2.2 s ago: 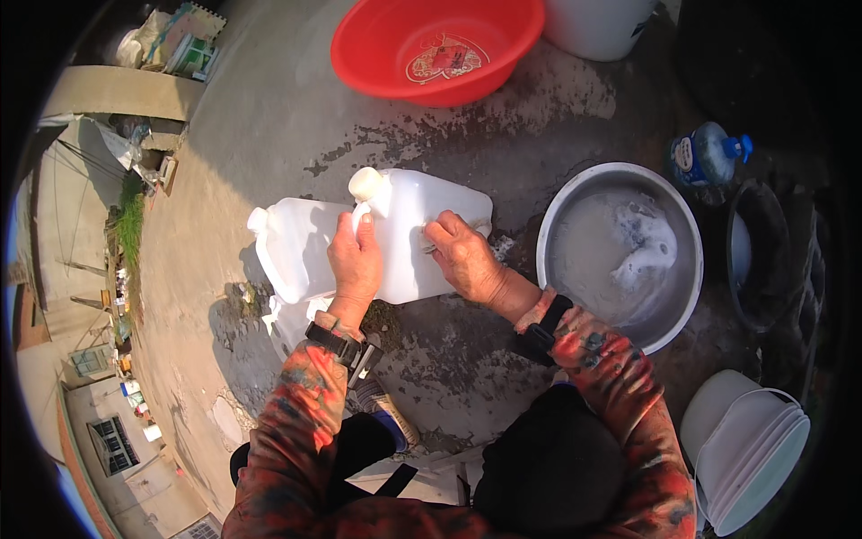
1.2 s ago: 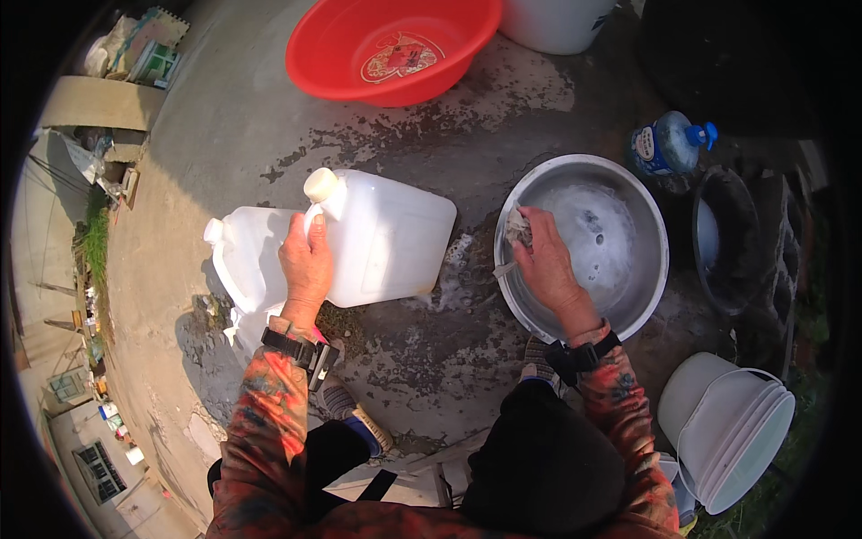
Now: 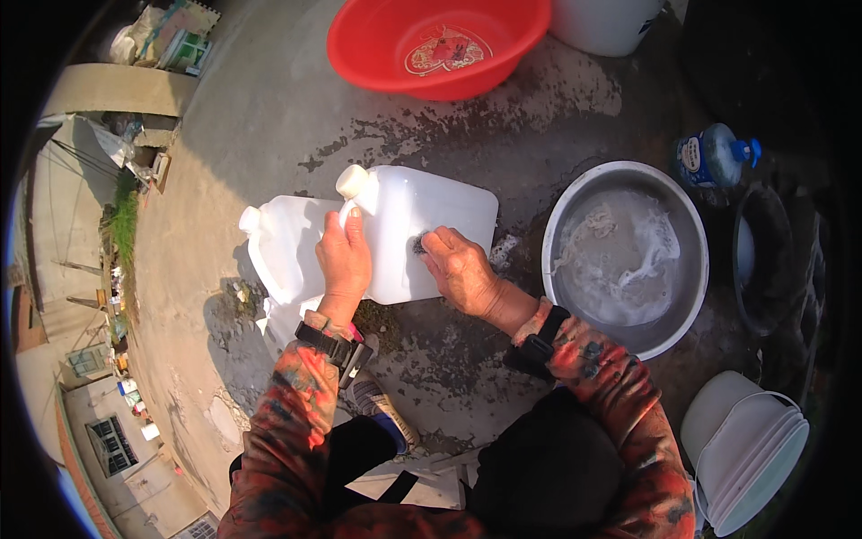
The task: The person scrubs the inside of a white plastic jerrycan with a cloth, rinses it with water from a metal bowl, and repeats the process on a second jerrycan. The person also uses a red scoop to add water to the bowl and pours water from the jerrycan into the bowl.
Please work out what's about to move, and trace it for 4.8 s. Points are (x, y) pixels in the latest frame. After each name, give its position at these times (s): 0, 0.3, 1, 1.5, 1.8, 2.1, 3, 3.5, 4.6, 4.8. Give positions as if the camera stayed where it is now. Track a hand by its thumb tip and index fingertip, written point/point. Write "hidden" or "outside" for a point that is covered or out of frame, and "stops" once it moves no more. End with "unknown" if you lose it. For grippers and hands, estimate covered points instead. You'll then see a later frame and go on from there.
dark steel wool scrubber: (420, 245) (416, 266) (417, 258) (446, 194) (437, 214) (428, 218) (478, 207) (445, 203) (415, 260) (413, 264)
right hand: (431, 252)/(427, 240) (429, 269)/(421, 261) (431, 275)/(414, 259) (445, 222)/(442, 211) (440, 243)/(436, 233) (437, 236)/(436, 228) (473, 211)/(483, 214) (442, 213)/(456, 207) (418, 260)/(428, 259) (417, 271)/(426, 265)

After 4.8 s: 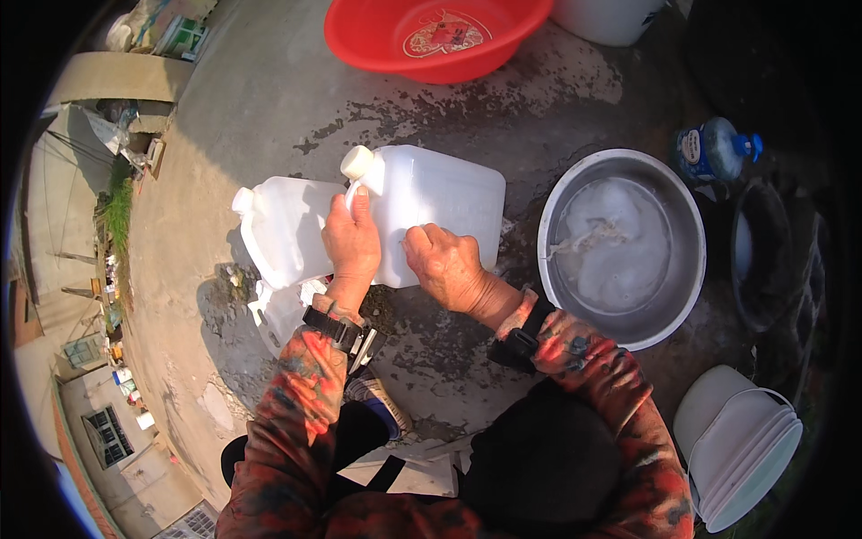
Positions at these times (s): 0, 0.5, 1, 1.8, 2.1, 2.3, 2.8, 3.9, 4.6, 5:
white plastic jerrycan: (430, 213) (425, 218) (432, 213) (424, 223) (425, 223) (433, 216) (425, 221) (432, 229) stops
white screw cap: (357, 162) (352, 166) (358, 164) (346, 174) (349, 173) (362, 170) (355, 172) (425, 193) (414, 217) (401, 224)
grey-white cleaning cloth: (593, 237) (593, 237) (593, 237) (594, 239) (551, 245) (407, 252) (469, 209) (486, 170) (505, 202) (474, 222)
dark steel wool scrubber: (408, 241) (440, 180) (409, 236) (641, 213) stops
left hand: (361, 190)/(356, 207) (359, 192)/(352, 208) (360, 191)/(355, 207) (352, 199)/(347, 215) (355, 201)/(351, 215) (360, 199)/(367, 217) (362, 206)/(367, 215) (406, 220)/(395, 231) (399, 235)/(390, 241) (385, 239)/(385, 247)
right hand: (412, 253)/(421, 247) (436, 195)/(447, 193) (411, 241)/(417, 238) (572, 256)/(581, 232) (545, 256)/(543, 250) (416, 265)/(405, 244) (470, 230)/(480, 204) (474, 193)/(474, 178) (489, 207)/(494, 202) (444, 252)/(452, 243)

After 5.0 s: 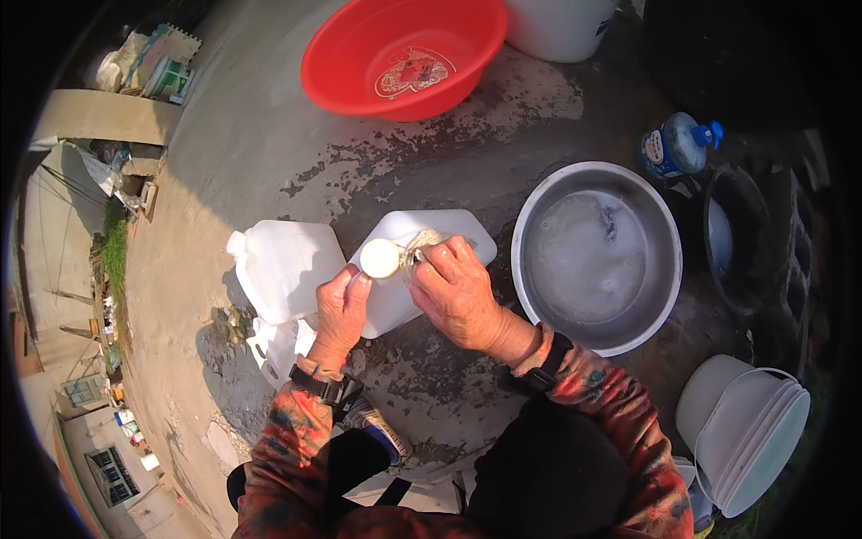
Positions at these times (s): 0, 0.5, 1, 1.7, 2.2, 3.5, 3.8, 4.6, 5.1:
white plastic jerrycan: (411, 265) (407, 276) (402, 260) (405, 286) (408, 286) (401, 306) (403, 304) (409, 300) (409, 302)
white screw cap: (380, 257) (353, 288) (368, 266) (428, 322) (437, 330) (436, 363) (434, 366) (443, 358) (444, 362)
grey-white cleaning cloth: (420, 249) (488, 230) (581, 235) (422, 283) (556, 271) (433, 273) (418, 312) (443, 319) (453, 332)
left hand: (365, 272)/(368, 280) (336, 284)/(350, 296) (346, 266)/(343, 283) (404, 335)/(383, 319) (408, 338)/(399, 317) (410, 362)/(410, 342) (409, 365)/(404, 348) (413, 355)/(406, 344) (415, 363)/(404, 348)
right hand: (419, 280)/(424, 271) (489, 230)/(492, 226) (563, 271)/(564, 248) (456, 284)/(438, 267) (559, 274)/(551, 261) (451, 280)/(436, 268) (456, 327)/(430, 305) (483, 338)/(460, 314) (476, 348)/(461, 337)

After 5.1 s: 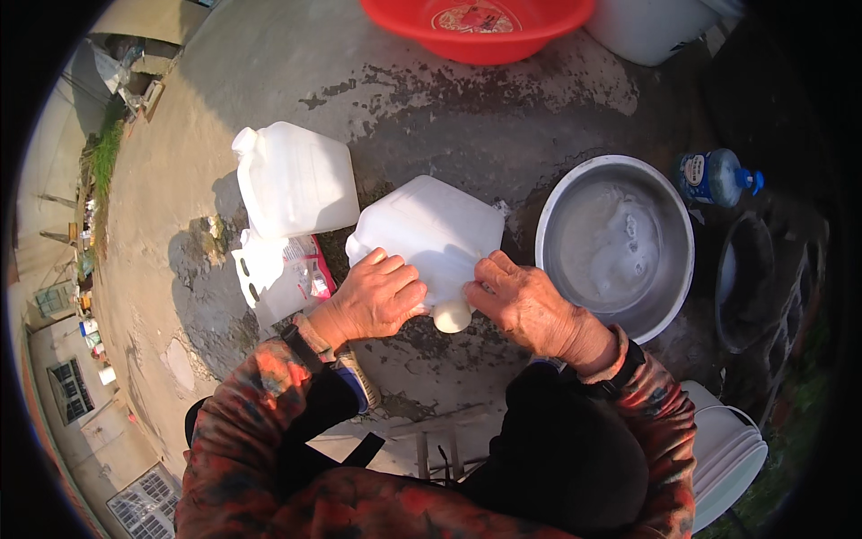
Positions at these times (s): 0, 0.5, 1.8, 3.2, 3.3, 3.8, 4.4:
white plastic jerrycan: (428, 243) (429, 242) (431, 239) (418, 220) (418, 219) (417, 210) (415, 212)
white screw cap: (451, 315) (455, 314) (461, 308) (424, 172) (423, 171) (418, 183) (410, 188)
grey-white cleaning cloth: (481, 286) hidden (470, 268) (473, 158) (470, 153) (468, 174) (458, 180)
left hand: (419, 311)/(413, 292) (426, 306)/(411, 291) (422, 302)/(420, 287) (408, 202)/(399, 204) (408, 203)/(398, 204) (400, 204)/(383, 205) (394, 208)/(378, 211)
right hand: (491, 308)/(480, 293) (499, 304)/(486, 292) (483, 296)/(468, 275) (459, 199)/(453, 184) (462, 186)/(458, 176) (464, 179)/(468, 176) (454, 182)/(459, 181)

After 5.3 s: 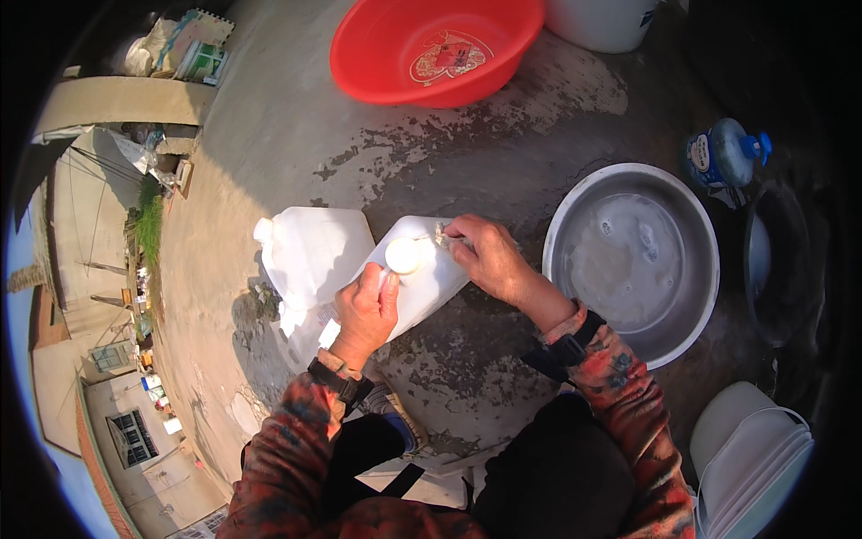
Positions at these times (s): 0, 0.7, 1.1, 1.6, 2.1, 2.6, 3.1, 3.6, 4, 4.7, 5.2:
white plastic jerrycan: (414, 274) (399, 271) stops
white screw cap: (403, 256) (418, 245) (425, 240) (429, 240) (425, 245) (418, 248) (425, 245) (425, 245) (417, 247) (466, 229) (472, 233)
grey-white cleaning cloth: (443, 237) hidden hidden hidden hidden (441, 265) hidden hidden hidden (478, 270) (487, 272)
left hand: (393, 277)/(382, 280) (421, 278)/(395, 265) (428, 277)/(399, 268) (429, 276)/(400, 268) (432, 277)/(401, 268) (432, 277)/(401, 264) (434, 277)/(402, 262) (435, 278)/(403, 261) (433, 277)/(402, 265) stops
right hand: (454, 247)/(448, 234) (410, 269)/(432, 233) (419, 265)/(438, 227) (429, 259)/(435, 220) (424, 268)/(430, 226) (415, 272)/(421, 223) (427, 267)/(429, 224) (423, 271)/(425, 227) (415, 274)/(414, 226) (459, 215)/(465, 232) (477, 210)/(456, 231)

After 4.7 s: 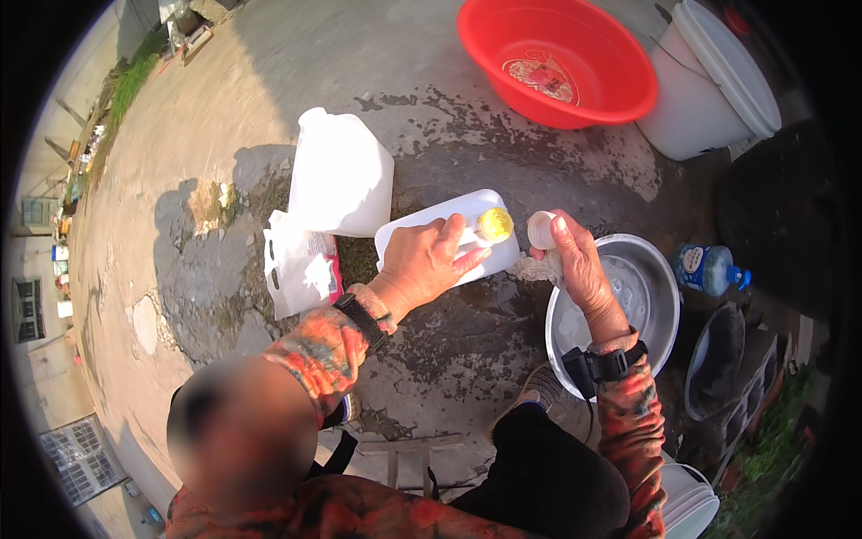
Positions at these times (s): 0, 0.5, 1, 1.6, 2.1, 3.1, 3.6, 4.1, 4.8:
white screw cap: (543, 229) (541, 235) (534, 239) (534, 244) (526, 246) (511, 225) (491, 224) stops
grey-white cleaning cloth: (536, 268) (539, 272) (534, 275) (532, 280) (529, 280) (530, 250) hidden hidden (515, 273)
right hand: (553, 216)/(530, 230) (563, 220)/(521, 225) (556, 226)/(518, 223) (556, 230)/(516, 232) (543, 245)/(516, 229) (512, 247)/(517, 206) (507, 248)/(500, 206) (497, 252)/(507, 203) (486, 256)/(512, 215)

